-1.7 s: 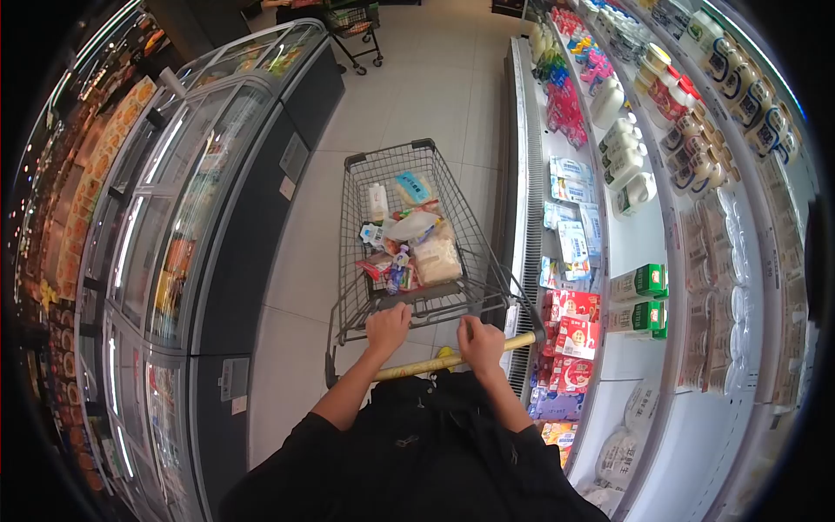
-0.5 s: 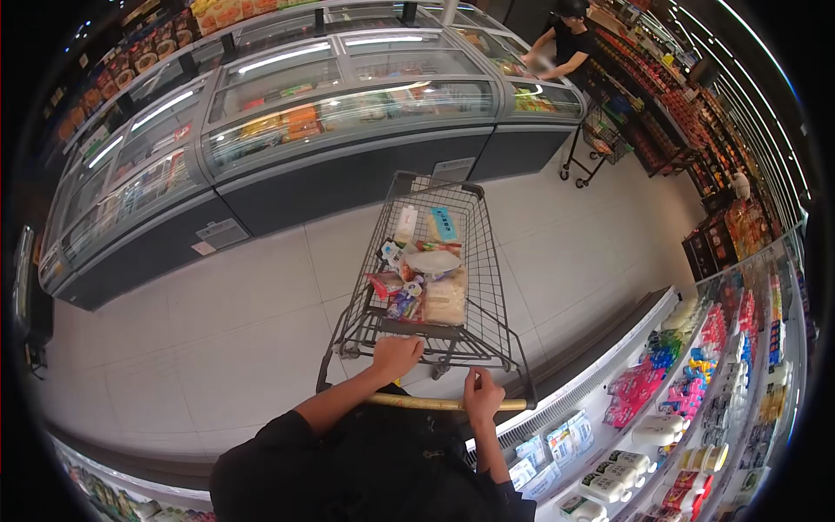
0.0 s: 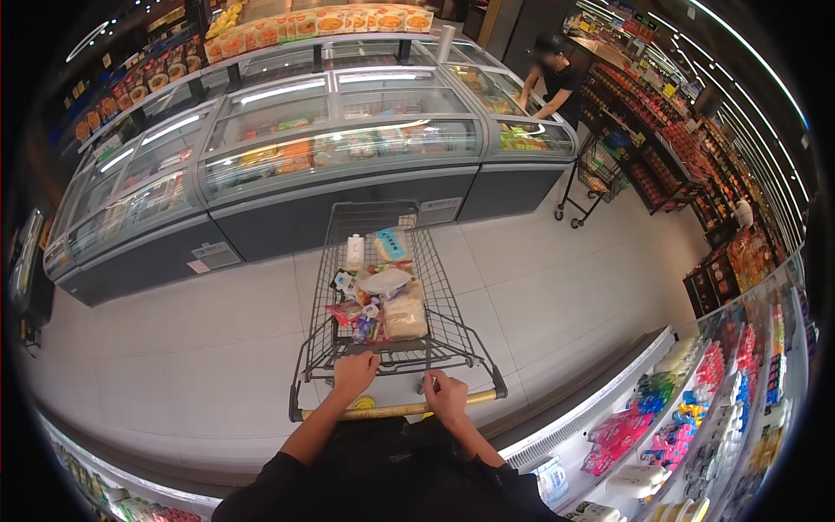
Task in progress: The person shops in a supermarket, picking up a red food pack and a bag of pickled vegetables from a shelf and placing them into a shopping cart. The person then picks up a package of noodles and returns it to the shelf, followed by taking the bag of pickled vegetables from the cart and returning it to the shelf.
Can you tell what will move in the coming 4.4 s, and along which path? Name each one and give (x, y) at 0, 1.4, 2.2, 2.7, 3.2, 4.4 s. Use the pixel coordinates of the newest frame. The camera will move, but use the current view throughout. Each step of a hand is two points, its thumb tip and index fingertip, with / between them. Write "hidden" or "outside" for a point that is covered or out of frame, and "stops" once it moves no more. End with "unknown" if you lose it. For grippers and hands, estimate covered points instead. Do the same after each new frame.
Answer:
shopping cart with yellow handle: (382, 298) (371, 382) (333, 453) (312, 486) (286, 508) (225, 520)
left hand: (376, 358)/(370, 365) (431, 392)/(432, 399) (401, 443)/(403, 446) (370, 474)/(374, 477) (346, 504)/(352, 504) outside
right hand: (428, 376)/(430, 375) (471, 365)/(473, 361) (427, 406)/(427, 397) (411, 457)/(409, 441) (386, 495)/(388, 476) outside/(294, 509)

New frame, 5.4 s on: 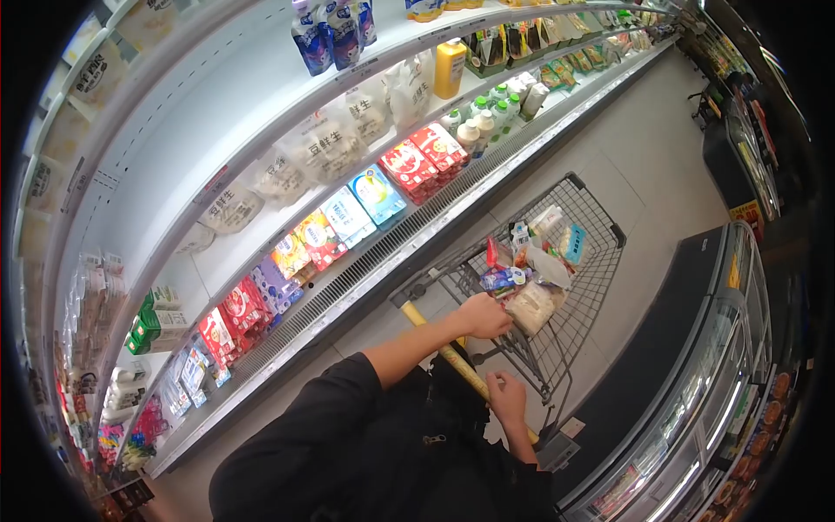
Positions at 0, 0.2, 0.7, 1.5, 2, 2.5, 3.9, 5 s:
shopping cart with yellow handle: (530, 281) (536, 277) (548, 262) (563, 245) (579, 222) (593, 205) stops
red yogurt multipack: (407, 166) (407, 166) (407, 166) (407, 166) (407, 166) (407, 166) (419, 176) (457, 167)
left hand: (506, 327)/(496, 323) (516, 315)/(506, 313) (534, 283)/(534, 277) (513, 248)/(509, 248) (542, 237)/(533, 235) (476, 180)/(476, 182) (427, 191)/(417, 201) (445, 187)/(428, 182)
right hand: (490, 372)/(489, 378) (500, 362)/(499, 370) (521, 334)/(519, 340) (559, 301)/(559, 301) (549, 226)/(548, 220) (473, 169)/(470, 169) (439, 179)/(441, 186) (486, 155)/(479, 158)

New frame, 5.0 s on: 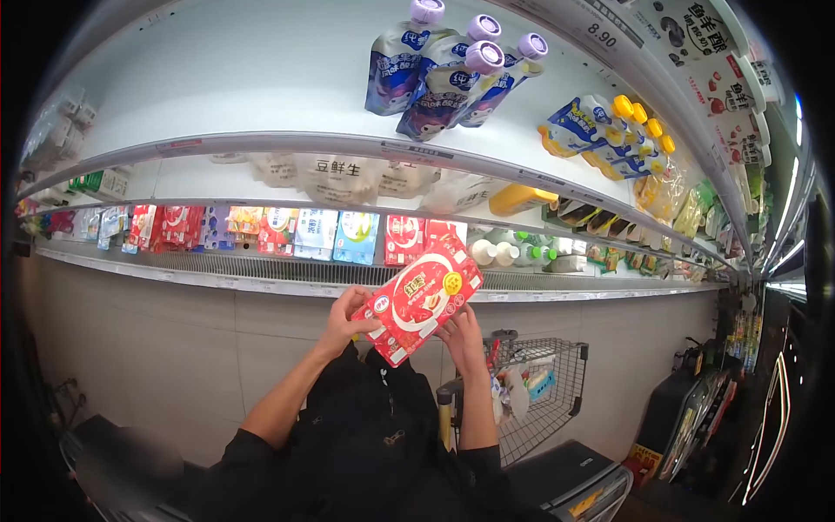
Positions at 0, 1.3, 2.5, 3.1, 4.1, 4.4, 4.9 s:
red yogurt multipack: (419, 299) (463, 367) (518, 410) (505, 447) (528, 493) (524, 487) (530, 501)
left hand: (379, 322)/(371, 300) (402, 318)/(425, 315) (485, 354)/(491, 356) (496, 377)/(488, 388) (552, 436)/(530, 444) (545, 431)/(523, 436) (545, 519)/(549, 492)
right hand: (456, 313)/(451, 302) (474, 400)/(487, 372) (530, 443)/(529, 419) (525, 464)/(507, 458) (520, 520)/(521, 492) (522, 509)/(515, 488) (515, 496)/(514, 481)

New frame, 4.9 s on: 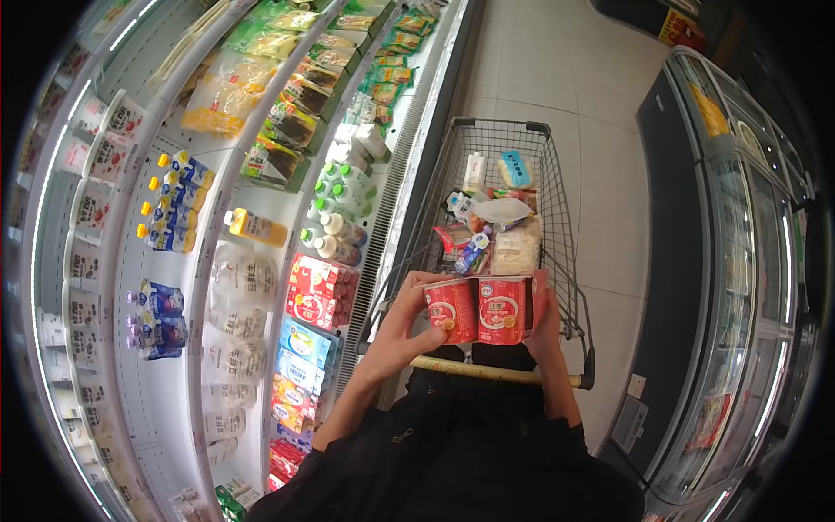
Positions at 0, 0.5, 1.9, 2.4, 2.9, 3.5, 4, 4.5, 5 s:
shopping cart with yellow handle: (496, 222) (496, 222) (496, 222) (496, 222) (496, 222) (497, 221) (495, 220) (495, 211) (498, 186)
red yogurt multipack: (478, 309) (485, 302) (492, 255) (503, 241) (497, 246) (489, 238) stops
left hand: (446, 332)/(454, 288) (445, 318)/(451, 278) (447, 244)/(451, 237) (463, 298)/(458, 292) (446, 288)/(439, 292) (439, 332)/(434, 325) (438, 320)/(432, 321) (438, 305)/(430, 308) (444, 265)/(437, 270)
right hand: (551, 284)/(523, 281) (556, 287)/(526, 286) (531, 257)/(528, 253) (523, 245)/(530, 239) (528, 248)/(535, 247) (456, 312)/(461, 298) (450, 316)/(454, 295) (455, 296)/(457, 281) (462, 254)/(462, 245)

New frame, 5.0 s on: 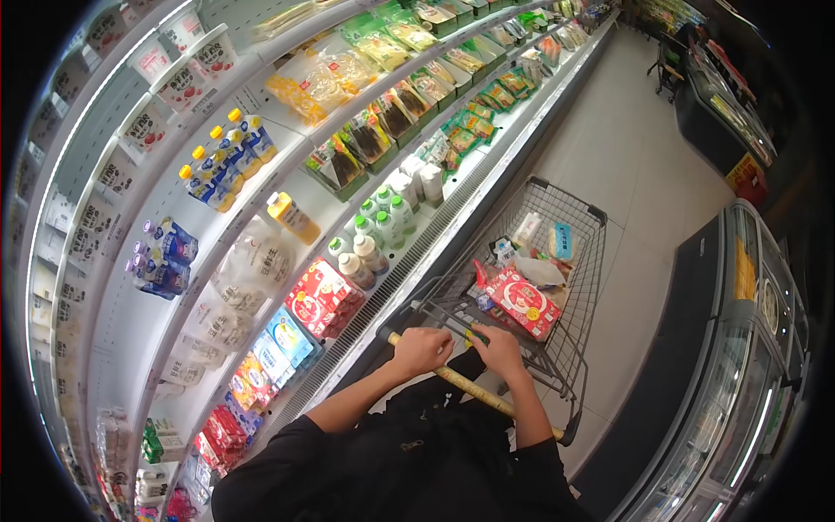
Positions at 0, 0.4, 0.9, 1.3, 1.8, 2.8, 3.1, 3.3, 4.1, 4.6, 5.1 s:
shopping cart with yellow handle: (530, 284) (542, 253) (558, 223) (569, 205) (584, 185) (595, 160) (593, 152) (596, 149) (603, 132) (606, 119) (606, 113)
left hand: (453, 342)/(444, 343) (483, 310)/(474, 312) (520, 264)/(513, 266) (545, 228)/(538, 230) (564, 191)/(556, 192) (576, 142)/(568, 145) (577, 129)/(570, 131) (581, 126)/(574, 128) (599, 104)/(594, 106) (607, 87)/(600, 91) (611, 81)/(603, 84)
right hand: (472, 338)/(475, 329) (505, 305)/(503, 296) (543, 255)/(543, 257) (570, 215)/(563, 230) (579, 186)/(580, 194) (589, 137)/(590, 146) (590, 127)/(590, 135) (592, 124)/(594, 130) (609, 105)/(610, 111) (612, 88)/(614, 94) (611, 81)/(613, 86)

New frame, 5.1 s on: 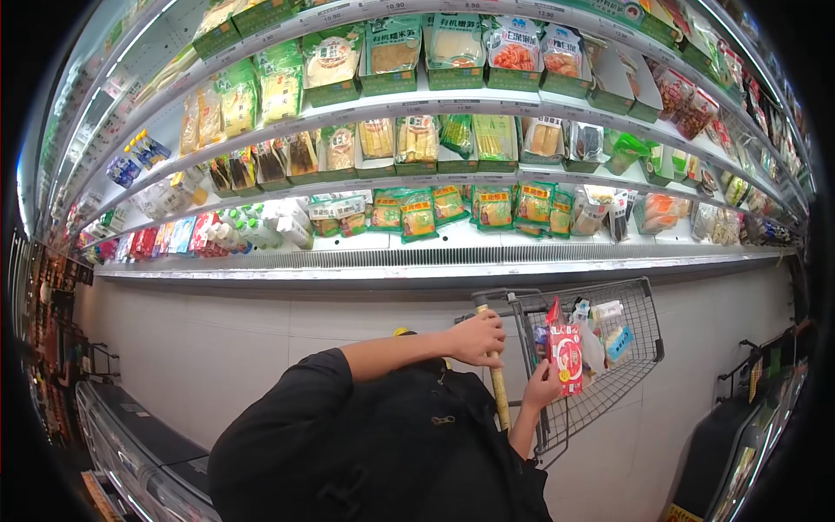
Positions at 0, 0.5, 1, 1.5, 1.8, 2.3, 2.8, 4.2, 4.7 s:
shopping cart with yellow handle: (581, 352) (587, 349) (597, 350) (602, 341) (600, 325) stops
green and yellow bag of pickled cabbage: (493, 207) (493, 207) (493, 207) (493, 207) (493, 207) (493, 207) (489, 190) (506, 224) (531, 230)
left hand: (500, 367)/(492, 353) (519, 357)/(516, 339) (568, 310)/(563, 308) (512, 218)/(511, 222) (505, 215)/(504, 219) (493, 210)/(488, 213) (492, 209)/(476, 200) (511, 234)/(506, 225) (532, 230)/(528, 218)
right hand: (546, 360)/(541, 367) (560, 353)/(559, 350) (578, 351)/(575, 347) (602, 306)/(603, 303) (560, 211)/(560, 209) (526, 212)/(525, 210) (509, 198)/(512, 194) (535, 228)/(536, 217) (548, 244)/(557, 232)

